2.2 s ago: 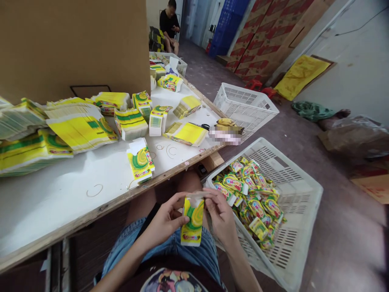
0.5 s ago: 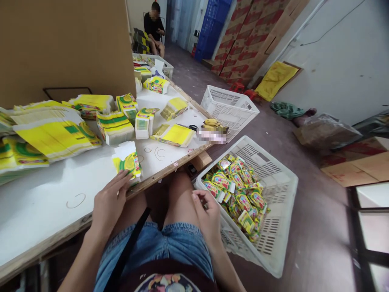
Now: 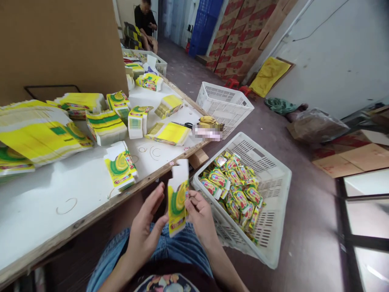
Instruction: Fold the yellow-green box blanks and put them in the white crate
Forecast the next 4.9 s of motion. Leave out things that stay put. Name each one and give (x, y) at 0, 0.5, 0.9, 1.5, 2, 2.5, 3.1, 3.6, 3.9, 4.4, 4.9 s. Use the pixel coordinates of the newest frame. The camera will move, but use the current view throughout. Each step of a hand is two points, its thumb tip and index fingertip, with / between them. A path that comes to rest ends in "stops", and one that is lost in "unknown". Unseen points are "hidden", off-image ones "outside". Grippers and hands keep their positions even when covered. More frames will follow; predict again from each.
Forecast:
yellow-green box blank: (177, 200) (169, 210) (177, 212) (183, 223) (180, 219) (180, 219) (210, 207) (233, 198) stops
yellow-green box blank: (120, 165) (120, 165) (120, 165) (120, 165) (120, 165) (120, 165) (119, 165) (164, 193) (177, 199) (167, 210) (177, 207)
left hand: (168, 214)/(165, 189) (171, 207)/(176, 198) (177, 206)/(177, 201) (183, 224)/(179, 208) (179, 215)/(181, 199) (181, 215)/(182, 197) (140, 187)/(130, 170) (144, 215)/(154, 203) (165, 214)/(165, 195) (168, 206)/(175, 199) (174, 215)/(170, 189)
right hand: (184, 199)/(183, 194) (179, 208)/(178, 206) (180, 206)/(181, 211) (189, 206)/(186, 212) (187, 209)/(182, 199) (185, 212)/(185, 197) (220, 191)/(234, 184) (181, 194)/(173, 192) (186, 199)/(186, 195) (174, 210)/(174, 203) (184, 208)/(186, 189)

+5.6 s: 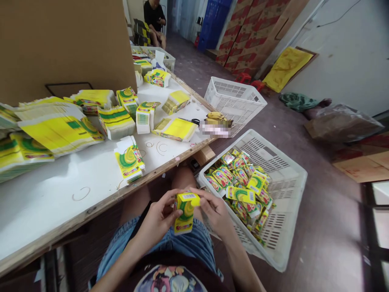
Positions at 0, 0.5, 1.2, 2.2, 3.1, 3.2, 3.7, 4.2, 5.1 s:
yellow-green box blank: (129, 157) (129, 157) (128, 159) (177, 182) (183, 202) (185, 205) (190, 219) (187, 216) (185, 223)
left hand: (184, 211)/(184, 193) (185, 211)/(185, 191) (139, 177)/(134, 164) (169, 204)/(166, 208) (182, 204)/(174, 181) (183, 208)/(177, 182) (184, 226)/(184, 191) (181, 218)/(188, 202) (185, 217)/(187, 196)
right hand: (196, 200)/(189, 192) (188, 205)/(189, 191) (223, 189)/(226, 183) (186, 191)/(187, 185) (188, 206)/(191, 195) (190, 209)/(195, 188) (201, 203)/(195, 195) (198, 216)/(187, 200) (191, 207)/(186, 192)

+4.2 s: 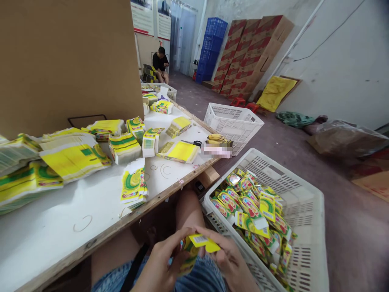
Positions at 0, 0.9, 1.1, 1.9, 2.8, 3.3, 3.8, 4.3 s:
yellow-green box blank: (194, 250) (193, 259) (197, 257) (194, 241) (269, 206) hidden hidden hidden
yellow-green box blank: (133, 182) (133, 182) (133, 182) (133, 182) (131, 179) (183, 214) (176, 233) (182, 234)
left hand: (188, 252)/(195, 232) (192, 251)/(193, 224) (198, 250)/(198, 223) (194, 233)/(200, 225) (124, 195)/(119, 202) (177, 239)/(170, 252) (175, 227)/(184, 224) (180, 237)/(179, 212)
right hand: (207, 250)/(194, 230) (199, 239)/(192, 219) (202, 233)/(194, 218) (204, 226)/(201, 225) (230, 211)/(229, 209) (184, 224)/(187, 205) (188, 225)/(189, 212) (193, 229)/(190, 215)

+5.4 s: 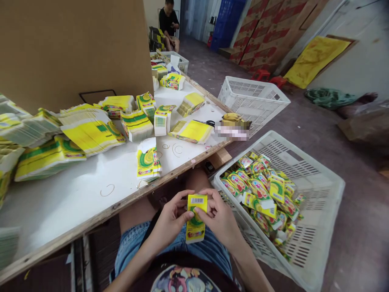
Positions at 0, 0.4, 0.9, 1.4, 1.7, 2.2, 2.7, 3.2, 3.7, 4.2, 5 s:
yellow-green box blank: (148, 159) (148, 159) (148, 159) (147, 160) (140, 157) (194, 203) (189, 208) (195, 223) (193, 217) (195, 215) (196, 221)
left hand: (198, 213)/(196, 191) (196, 210)/(194, 193) (197, 207)/(199, 200) (148, 172)/(137, 165) (140, 176)/(138, 182) (188, 214)/(190, 216) (188, 201)/(191, 202) (194, 222)/(193, 203) (192, 211)/(192, 198) (193, 209)/(192, 194) (196, 212)/(193, 197)
right hand: (198, 209)/(200, 196) (202, 203)/(199, 192) (206, 204)/(202, 204) (263, 190)/(265, 183) (218, 194)/(213, 190) (196, 203)/(201, 188) (196, 203)/(195, 212) (205, 207)/(200, 208) (209, 206)/(199, 201) (201, 204)/(199, 191) (204, 203)/(198, 197)

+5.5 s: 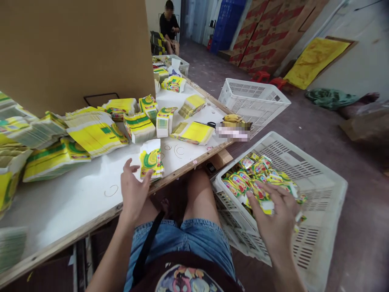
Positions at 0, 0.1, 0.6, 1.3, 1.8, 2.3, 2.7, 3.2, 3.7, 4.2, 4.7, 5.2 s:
yellow-green box blank: (150, 160) (150, 160) (152, 160) (190, 182) (187, 215) (194, 201) (199, 224) (199, 214) (199, 214) (254, 186) hidden hidden
yellow-green box blank: hidden hidden hidden (156, 170) (156, 170) (156, 170) (156, 170) (156, 170) (156, 170) (157, 170) (181, 185) (191, 209)
left hand: (152, 170)/(135, 159) (147, 171)/(134, 162) (142, 173)/(140, 171) (171, 201)/(171, 205) (190, 217)/(201, 205) (191, 203)/(185, 187) (198, 225)/(196, 207) (197, 212)/(198, 194) (199, 212)/(199, 192) (179, 184)/(176, 168) (171, 183)/(172, 182) (193, 211)/(196, 214)
right hand: (250, 191)/(256, 184) (241, 193)/(241, 187) (206, 194)/(202, 190) (183, 200)/(196, 175) (191, 207)/(193, 197) (199, 200)/(198, 198) (208, 205)/(205, 212) (207, 206)/(203, 194) (204, 207)/(203, 194) (247, 191)/(256, 184) (200, 199)/(199, 184) (199, 202)/(199, 195)

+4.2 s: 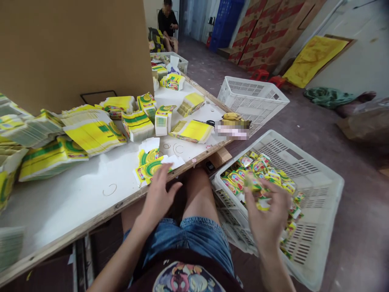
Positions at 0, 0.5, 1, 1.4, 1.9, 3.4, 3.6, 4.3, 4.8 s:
yellow-green box blank: (155, 169) (180, 184) (190, 208) (189, 212) (200, 200) (200, 213) (201, 215) hidden hidden
yellow-green box blank: (148, 152) (148, 152) (148, 152) (148, 152) (148, 152) (148, 152) (148, 152) (145, 157) (206, 190)
left hand: (178, 183)/(174, 167) (170, 182)/(171, 181) (192, 210)/(195, 213) (190, 207)/(199, 210) (198, 204)/(194, 191) (202, 209)/(199, 191) (202, 208)/(197, 191) (141, 169)/(133, 162) (194, 205)/(197, 207)
right hand: (245, 188)/(254, 182) (199, 197)/(198, 182) (198, 200)/(198, 193) (198, 203)/(199, 198) (204, 199)/(204, 193) (203, 202)/(203, 191) (205, 201)/(202, 191) (231, 191)/(232, 187) (201, 196)/(205, 181)

